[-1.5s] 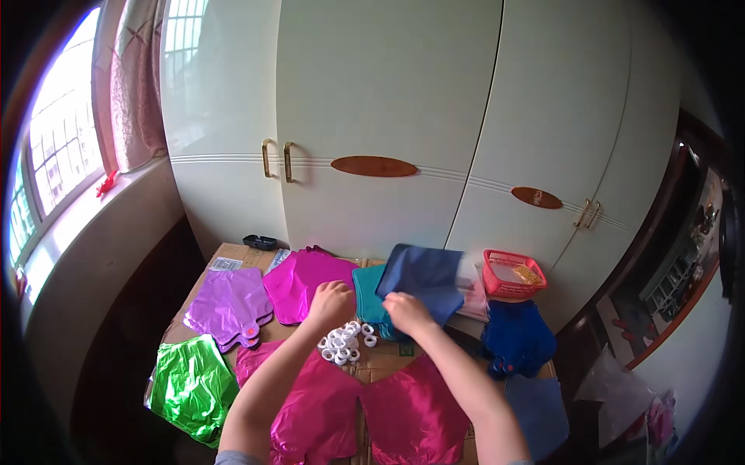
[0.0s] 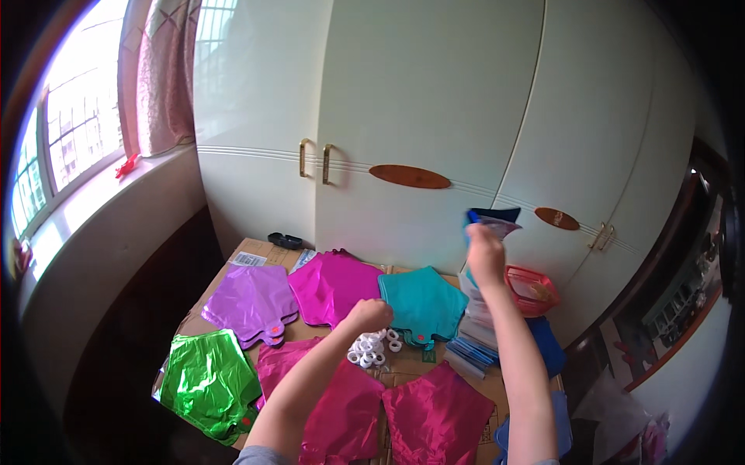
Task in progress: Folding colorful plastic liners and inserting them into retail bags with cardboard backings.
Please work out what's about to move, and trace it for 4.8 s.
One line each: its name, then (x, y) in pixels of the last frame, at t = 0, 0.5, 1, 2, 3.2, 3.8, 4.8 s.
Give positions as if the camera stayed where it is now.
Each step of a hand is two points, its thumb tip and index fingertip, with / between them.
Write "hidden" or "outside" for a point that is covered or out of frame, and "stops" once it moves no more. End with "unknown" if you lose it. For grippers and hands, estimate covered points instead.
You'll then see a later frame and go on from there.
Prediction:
stack of star-shaped foil liners with a blue top sheet: (491, 232) (341, 287) (339, 288) (343, 285) (368, 255) (274, 268) (254, 293)
left hand: (389, 317)/(387, 316) (296, 317)/(297, 314) (306, 315)/(309, 308) (316, 319)/(308, 301) (319, 310)/(312, 299) (257, 307)/(248, 296) (236, 330)/(235, 324)
right hand: (474, 236)/(469, 232) (323, 322)/(325, 321) (324, 314)/(327, 309) (324, 311)/(330, 310) (391, 258)/(394, 260) (257, 302)/(259, 303) (254, 326)/(258, 321)

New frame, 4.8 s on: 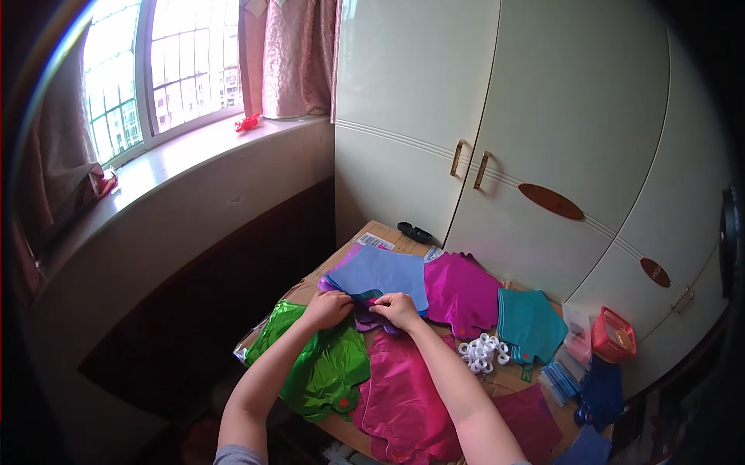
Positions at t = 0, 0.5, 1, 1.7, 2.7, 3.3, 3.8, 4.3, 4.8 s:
stack of star-shaped foil liners with a blue top sheet: (380, 277) (415, 250) (433, 226) (369, 272) (309, 345) (320, 339) (526, 288) (517, 436) (511, 438)
left hand: (350, 308)/(349, 302) (350, 297)/(341, 284) (349, 299)/(342, 287) (313, 321)/(308, 306) (252, 364)/(252, 358) (293, 379)/(277, 350) (304, 379)/(292, 348) (491, 458)/(495, 438) (485, 460)/(492, 442)
right hand: (372, 308)/(375, 304) (441, 260)/(441, 263) (463, 213)/(464, 208) (360, 310)/(365, 316) (317, 388)/(314, 382) (322, 363)/(320, 359) (572, 309)/(571, 308) outside (552, 440)/(560, 426)

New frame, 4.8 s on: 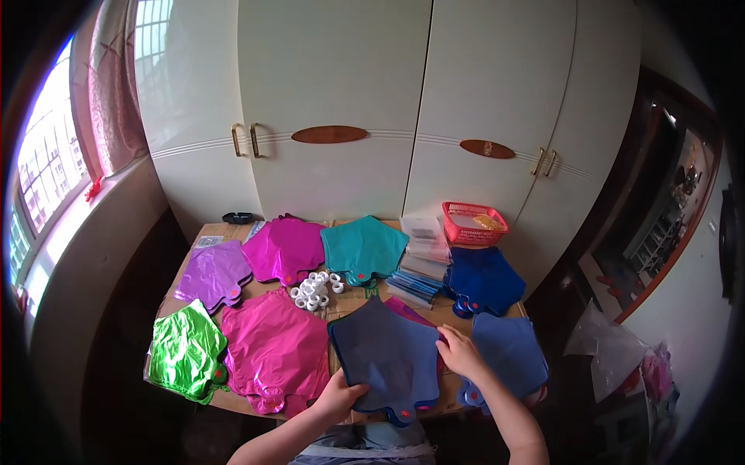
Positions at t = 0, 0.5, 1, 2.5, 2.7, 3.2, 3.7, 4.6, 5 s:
stack of star-shaped foil liners with a blue top sheet: (387, 356) (389, 356) (371, 391) (370, 385) (366, 386) (373, 387) (383, 390) (379, 387) (380, 384)
left hand: (369, 386)/(368, 367) (344, 414)/(342, 392) (380, 441)/(392, 444) (372, 433)/(365, 441) (370, 431)/(368, 437) (372, 437)/(377, 440) (378, 435)/(395, 438) (374, 430)/(385, 431) (375, 432)/(384, 435)
right hand: (436, 342)/(440, 326) (412, 334)/(423, 314) (399, 373)/(406, 346) (358, 313)/(364, 324) (349, 318)/(361, 327) (371, 323)/(377, 328) (384, 326)/(392, 332) (376, 324)/(385, 328) (377, 322)/(384, 326)

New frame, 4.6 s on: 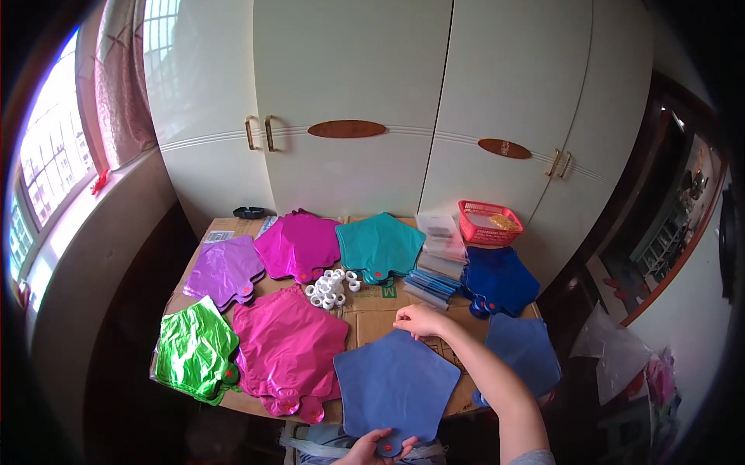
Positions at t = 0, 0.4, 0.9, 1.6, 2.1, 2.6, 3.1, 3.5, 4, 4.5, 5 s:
stack of star-shaped foil liners with a blue top sheet: (395, 387) (395, 384) (389, 349) (388, 345) (391, 347) stops
left hand: (388, 431)/(399, 432) (389, 433)/(397, 435) (395, 394)/(391, 389) (394, 393)/(392, 391) (399, 394)/(397, 392) (369, 374)/(370, 374) (363, 355)/(340, 344) (363, 363)/(345, 357) (362, 359)/(346, 350) (362, 358)/(354, 349) (365, 358)/(354, 347)
right hand: (393, 323)/(401, 328) (393, 321)/(400, 325) (388, 292)/(391, 294) (383, 339)/(385, 319) (381, 344)/(379, 325) (375, 352)/(376, 322) (371, 355)/(374, 320) (372, 355)/(375, 320) (372, 355)/(372, 322) (374, 351)/(375, 321) (375, 341)/(376, 315)

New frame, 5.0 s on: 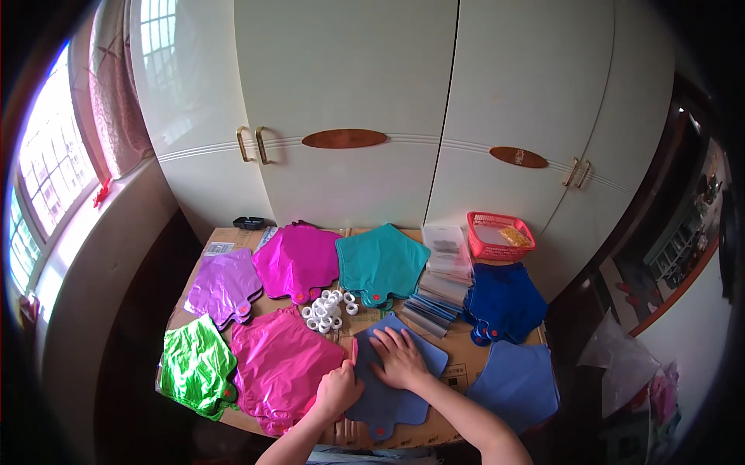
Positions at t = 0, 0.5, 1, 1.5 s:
left hand: (360, 382)/(350, 370) (365, 391)/(354, 372) (356, 383)/(344, 365) (357, 400)/(345, 385)

